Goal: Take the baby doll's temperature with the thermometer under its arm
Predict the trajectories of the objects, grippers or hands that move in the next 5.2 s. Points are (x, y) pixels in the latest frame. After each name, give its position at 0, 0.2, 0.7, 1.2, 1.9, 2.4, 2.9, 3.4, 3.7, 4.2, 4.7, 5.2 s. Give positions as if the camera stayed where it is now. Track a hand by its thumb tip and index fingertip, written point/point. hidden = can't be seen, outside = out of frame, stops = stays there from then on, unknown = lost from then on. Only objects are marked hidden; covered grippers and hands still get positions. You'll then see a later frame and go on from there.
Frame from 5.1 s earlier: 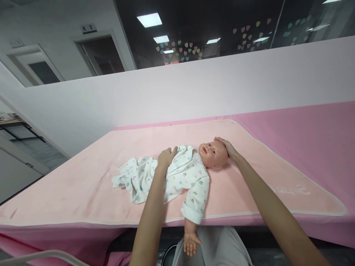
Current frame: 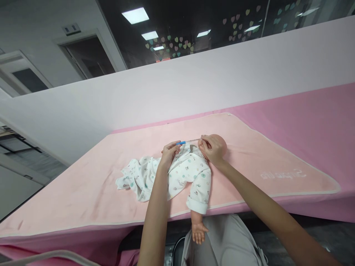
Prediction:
glass thermometer with blue tip: (190, 141) (190, 141) (190, 142) (193, 144) (224, 173) (223, 170) stops
left hand: (180, 145)/(181, 142) (179, 144)/(180, 142) (180, 145)/(181, 143) (179, 142)/(184, 145) (190, 151)/(191, 152) (189, 151)/(190, 150) (189, 151)/(191, 151) (192, 156)/(192, 153) (192, 155)/(192, 153) (190, 153)/(192, 145) (190, 154)/(192, 148) (189, 155)/(192, 148)
right hand: (204, 141)/(200, 139) (205, 142)/(200, 141) (205, 142)/(201, 140) (212, 145)/(208, 144) (240, 180)/(237, 180) (189, 154)/(186, 148) (193, 153)/(188, 151) (193, 153)/(188, 151) (193, 153)/(189, 150) (194, 152)/(188, 151) (193, 153)/(187, 152) (192, 155)/(186, 154)

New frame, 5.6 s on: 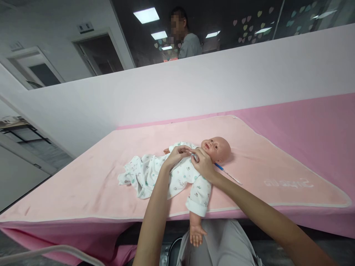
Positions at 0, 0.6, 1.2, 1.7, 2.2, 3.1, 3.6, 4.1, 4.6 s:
white patterned baby onesie: (179, 174) (175, 175) (175, 176) (174, 177) (174, 177) (174, 176) (172, 181) stops
left hand: (192, 155)/(192, 152) (182, 154)/(184, 153) (182, 164)/(184, 154) (181, 165)/(183, 155) (180, 164)/(181, 155) (173, 163)/(176, 161) (168, 171)/(171, 166) stops
right hand: (194, 156)/(189, 152) (184, 161)/(179, 159) (186, 160)/(182, 160) (185, 160)/(182, 160) (186, 163)/(181, 165) (186, 167)/(182, 167) (169, 169)/(166, 167) (172, 168)/(167, 166) (172, 168)/(166, 165)

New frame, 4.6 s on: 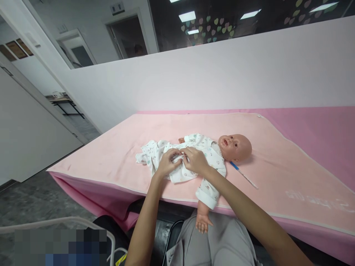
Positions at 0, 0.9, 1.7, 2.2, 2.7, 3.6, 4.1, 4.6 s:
glass thermometer with blue tip: (243, 174) (243, 174) (243, 174) (242, 172) (250, 173) (221, 159) (219, 165) (218, 169)
white patterned baby onesie: (182, 168) (182, 168) (183, 167) (190, 162) stops
left hand: (182, 159)/(183, 155) (182, 158)/(184, 157) (183, 158)/(185, 157) (192, 140)/(190, 145) (195, 140)/(196, 144) stops
right hand: (185, 156)/(180, 153) (185, 157)/(179, 154) (186, 155)/(181, 152) (239, 173)/(241, 167) (255, 173)/(254, 176) (256, 136)/(249, 158) unknown

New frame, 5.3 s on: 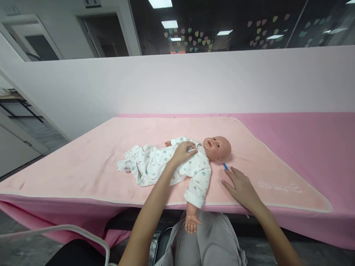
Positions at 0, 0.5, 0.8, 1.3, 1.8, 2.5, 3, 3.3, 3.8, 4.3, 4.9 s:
left hand: (197, 151)/(197, 151) (193, 151)/(196, 150) (195, 150)/(196, 147) (195, 151)/(194, 145) (195, 150)/(193, 146) (195, 150)/(193, 145) (187, 156)/(187, 155) (186, 156)/(185, 155) (186, 156)/(184, 155) (185, 156)/(184, 155) (177, 155)/(178, 159)
right hand: (224, 179)/(224, 171) (195, 151)/(189, 144) (196, 153)/(191, 144) (198, 152)/(190, 146) (198, 152)/(190, 147) (196, 152)/(190, 147) (198, 153)/(190, 150) (198, 152)/(190, 150) (189, 154)/(187, 154) (190, 153)/(188, 154) (191, 151)/(189, 153)

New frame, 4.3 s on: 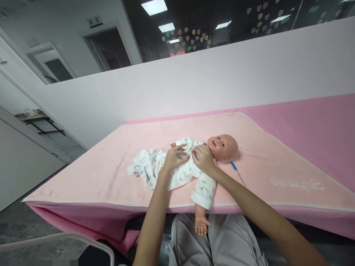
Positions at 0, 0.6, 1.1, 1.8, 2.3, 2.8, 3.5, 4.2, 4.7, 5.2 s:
glass thermometer with blue tip: (238, 173) (238, 173) (238, 173) (238, 173) (238, 173) (250, 164) hidden hidden hidden hidden
left hand: (190, 157)/(189, 156) (182, 156)/(183, 161) (176, 165)/(178, 163) (177, 164)/(178, 164) (178, 151)/(180, 151) (184, 143)/(187, 146) (185, 140)/(187, 137) (189, 141)/(184, 146) stops
right hand: (195, 153)/(192, 154) (195, 152)/(193, 154) (196, 152)/(193, 154) (195, 154)/(194, 154) (243, 188)/(251, 182) (269, 179)/(267, 176) (192, 149)/(191, 150) (197, 151)/(195, 151) (216, 135)/(220, 142) (228, 134)/(218, 140)

